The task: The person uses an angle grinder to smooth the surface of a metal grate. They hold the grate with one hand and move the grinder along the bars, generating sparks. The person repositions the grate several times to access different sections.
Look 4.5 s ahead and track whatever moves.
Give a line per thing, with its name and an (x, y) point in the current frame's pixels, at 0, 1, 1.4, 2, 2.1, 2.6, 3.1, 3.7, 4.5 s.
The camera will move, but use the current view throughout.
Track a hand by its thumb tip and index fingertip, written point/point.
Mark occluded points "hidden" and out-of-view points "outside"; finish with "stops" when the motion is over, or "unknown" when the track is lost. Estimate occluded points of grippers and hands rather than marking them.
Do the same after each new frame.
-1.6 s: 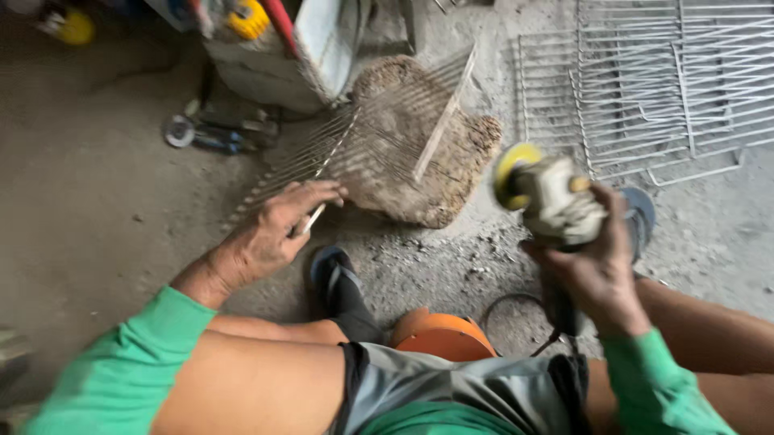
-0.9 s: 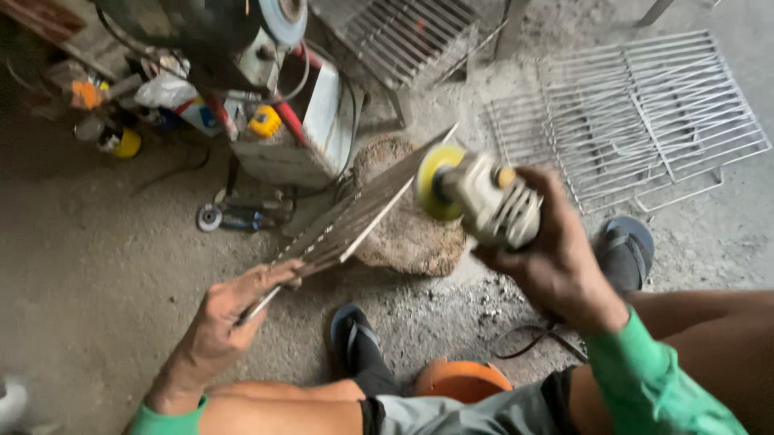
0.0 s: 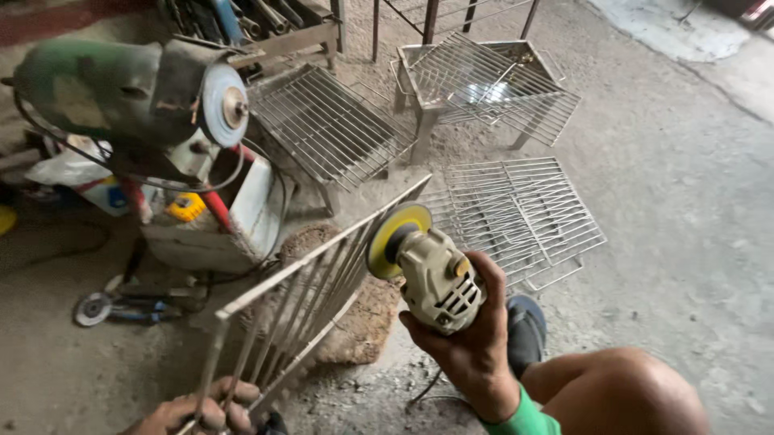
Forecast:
angle grinder with yellow disc: (429, 275) (406, 272) (387, 277) (370, 285) (355, 296) (365, 282) (381, 258) (390, 259) (389, 275)
metal wire grate: (308, 308) (302, 352) (286, 364) (294, 336) (294, 336) (291, 333) (290, 326) (285, 339) (282, 335)
left hand: (209, 396)/(244, 393) (221, 429)/(247, 408) (221, 424)/(251, 400) (214, 419)/(248, 402) (213, 418)/(249, 391) (219, 408)/(254, 377) (206, 408)/(234, 394) (177, 430)/(205, 409) (184, 416)/(213, 399)
right hand: (409, 325)/(465, 255) (396, 308)/(440, 245) (370, 308)/(416, 257) (351, 328)/(396, 254) (344, 329)/(388, 259) (351, 325)/(389, 253) (358, 303)/(395, 248) (378, 298)/(421, 245) (367, 315)/(408, 254)

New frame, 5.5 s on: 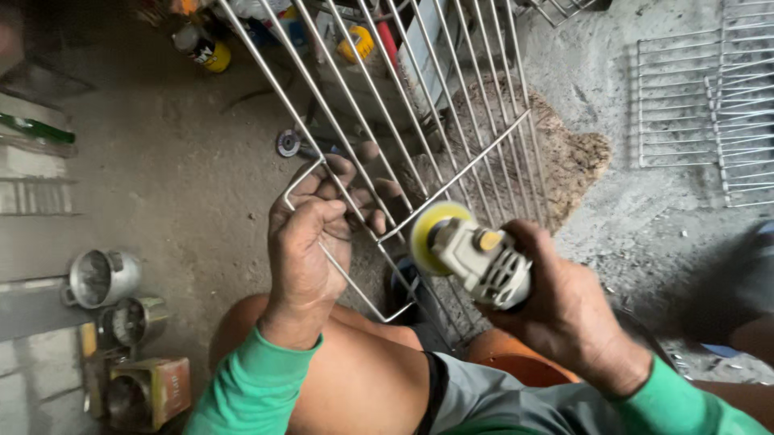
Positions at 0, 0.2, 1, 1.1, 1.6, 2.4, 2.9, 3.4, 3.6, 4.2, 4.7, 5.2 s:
angle grinder with yellow disc: (478, 260) (490, 247) (643, 230) (650, 230) (618, 229) outside outside (691, 229) (639, 222) outside hidden hidden
metal wire grate: (429, 157) (415, 161) (425, 164) (422, 161) (405, 158) (407, 133) (469, 214) (499, 213) (483, 205) (533, 200) outside outside
left hand: (331, 208)/(344, 172) (326, 210)/(343, 178) (283, 220)/(301, 201) (280, 221)/(299, 204) (267, 208)/(276, 190) (334, 237)/(364, 215) (460, 317)/(480, 308) (458, 285)/(486, 285) (424, 269)/(438, 258) (522, 268)/(522, 265) (771, 210)/outside (680, 133)/(695, 119)
right hand: (476, 310)/(504, 224) (488, 296)/(521, 217) (614, 233)/(655, 171) (622, 232)/(658, 169) (582, 240)/(622, 184) (757, 219)/outside (647, 229)/(726, 162) (600, 239)/(657, 176) (598, 241)/(664, 182) (703, 282)/outside (662, 266)/(692, 226) (664, 248)/(678, 220)

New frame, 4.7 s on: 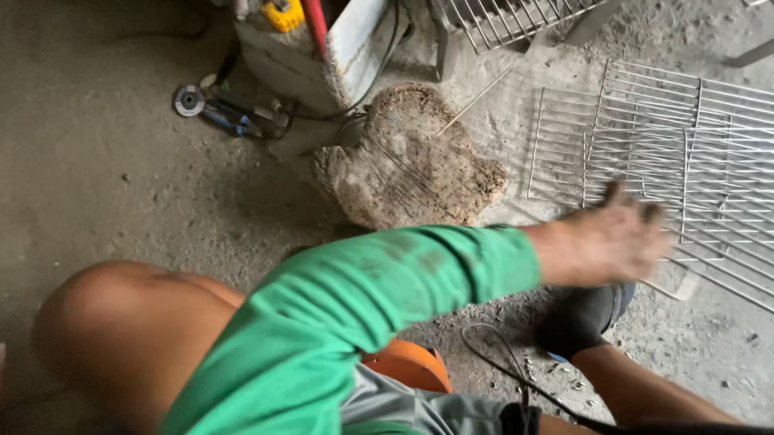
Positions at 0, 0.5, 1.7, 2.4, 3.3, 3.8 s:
angle grinder with yellow disc: hidden hidden (660, 266) (627, 266) (501, 250) (452, 270)
metal wire grate: (695, 193) (693, 151) stops
metal wire grate: (526, 17) (526, 17) (401, 142) (371, 195) (327, 152) (298, 147)
left hand: (622, 244)/(635, 243) (572, 165)/(585, 156) (353, 218)/(363, 210) (453, 220)/(437, 178) (414, 164)/(404, 125) (403, 160)/(389, 123)
right hand: (540, 280)/(567, 248) (543, 264)/(556, 240) (735, 261)/(695, 232) (664, 255)/(651, 221) (482, 279)/(523, 230) (453, 289)/(460, 241)

